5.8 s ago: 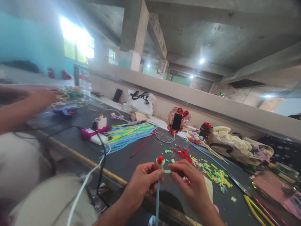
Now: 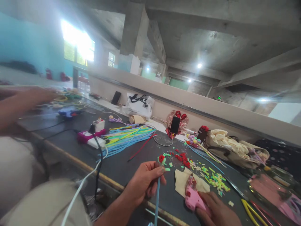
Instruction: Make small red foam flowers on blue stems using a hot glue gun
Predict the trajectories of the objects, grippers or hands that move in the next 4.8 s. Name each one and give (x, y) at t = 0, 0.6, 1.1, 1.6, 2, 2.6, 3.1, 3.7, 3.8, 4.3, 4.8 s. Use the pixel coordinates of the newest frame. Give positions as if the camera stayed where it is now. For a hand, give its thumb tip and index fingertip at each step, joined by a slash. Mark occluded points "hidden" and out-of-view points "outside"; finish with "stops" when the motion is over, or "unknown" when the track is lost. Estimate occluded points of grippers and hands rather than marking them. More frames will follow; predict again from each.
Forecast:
red foam flower on blue stem: (161, 161) (167, 168) (170, 171) (178, 177) (177, 186) (177, 189) (176, 191) (175, 189) (175, 189) (175, 184) (173, 176)
small mint green foam piece: (167, 169) (173, 179) (173, 183) (185, 174) (178, 185) (177, 187) hidden hidden hidden (175, 183) (173, 178)
left hand: (166, 167)/(163, 178) (171, 176)/(168, 186) (172, 181)/(169, 189) (172, 181)/(171, 189) (171, 188)/(173, 198) (168, 193)/(172, 202) (168, 193)/(169, 204) (168, 192)/(169, 203) (168, 191)/(169, 203) (168, 190)/(166, 200) (172, 179)/(170, 188)

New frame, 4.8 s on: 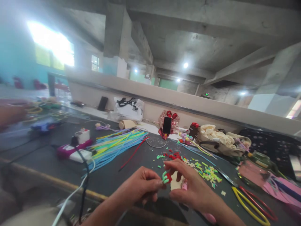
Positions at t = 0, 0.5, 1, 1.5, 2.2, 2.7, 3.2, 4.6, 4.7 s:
red foam flower on blue stem: (166, 179) (165, 176) (165, 173) (165, 178) (160, 167) (151, 160) (156, 164) stops
left hand: (165, 182)/(164, 192) (163, 179)/(159, 180) (163, 176)/(161, 172) (164, 182)/(164, 178) (157, 167)/(165, 177) (160, 178)/(160, 181) (159, 179)/(160, 180) (154, 168)/(157, 163) (154, 168)/(157, 163)
right hand: (172, 195)/(165, 166) (165, 189)/(160, 172) (167, 187)/(160, 170) (170, 186)/(163, 176) (171, 159)/(163, 161) (158, 165)/(155, 166) (168, 163)/(167, 166) (156, 173)/(152, 172) (156, 172)/(151, 171)

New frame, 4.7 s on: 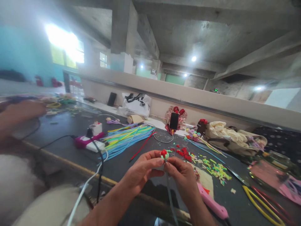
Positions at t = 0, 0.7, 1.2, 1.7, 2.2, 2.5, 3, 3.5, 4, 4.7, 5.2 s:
left hand: (163, 161)/(166, 156) (160, 160)/(163, 156) (161, 159)/(163, 156) (161, 158)/(162, 155) (168, 167)/(168, 157) (169, 170)/(169, 163) (169, 166)/(170, 160) unknown
right hand: (165, 165)/(161, 163) (164, 165)/(159, 163) (164, 165)/(159, 164) (164, 166)/(159, 165) (166, 166)/(163, 170) (166, 169)/(166, 176) (169, 167)/(168, 174) (166, 171)/(164, 174) (166, 169)/(163, 174) (172, 164)/(168, 168) (180, 170)/(179, 178)

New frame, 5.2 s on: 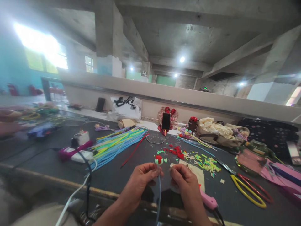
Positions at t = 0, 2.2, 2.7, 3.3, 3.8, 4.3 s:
red foam flower on blue stem: (159, 162) (170, 158) (172, 161) (163, 159) stops
left hand: (161, 169)/(163, 174) (176, 166)/(175, 170) (178, 170)/(177, 178) (171, 170)/(168, 170) (171, 171)/(168, 176) (170, 172)/(168, 177)

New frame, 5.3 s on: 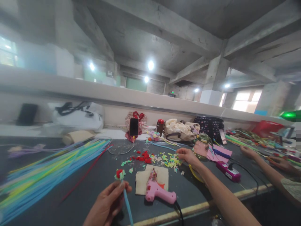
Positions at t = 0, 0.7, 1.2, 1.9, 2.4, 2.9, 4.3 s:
red foam flower on blue stem: (120, 176) (123, 177) (123, 177) (121, 178) (121, 175) (122, 177) (139, 176)
pink hot glue gun: (158, 191) (158, 191) (158, 191) (158, 191) (158, 191) (158, 191) (184, 166)
small mint green foam piece: (177, 154) (132, 185) (127, 185) (127, 184) (128, 181) (126, 185) hidden
left hand: (128, 184)/(128, 186) (129, 184)/(129, 192) (127, 184)/(128, 191) (127, 183)/(128, 191) (126, 182)/(126, 192) (126, 182)/(126, 192) (145, 181)/(142, 186)
right hand: (176, 154)/(175, 154) (133, 186)/(133, 186) (131, 186)/(130, 187) (128, 182)/(130, 186) (136, 172)/(140, 182) (127, 181)/(130, 185) (182, 167)/(178, 169)

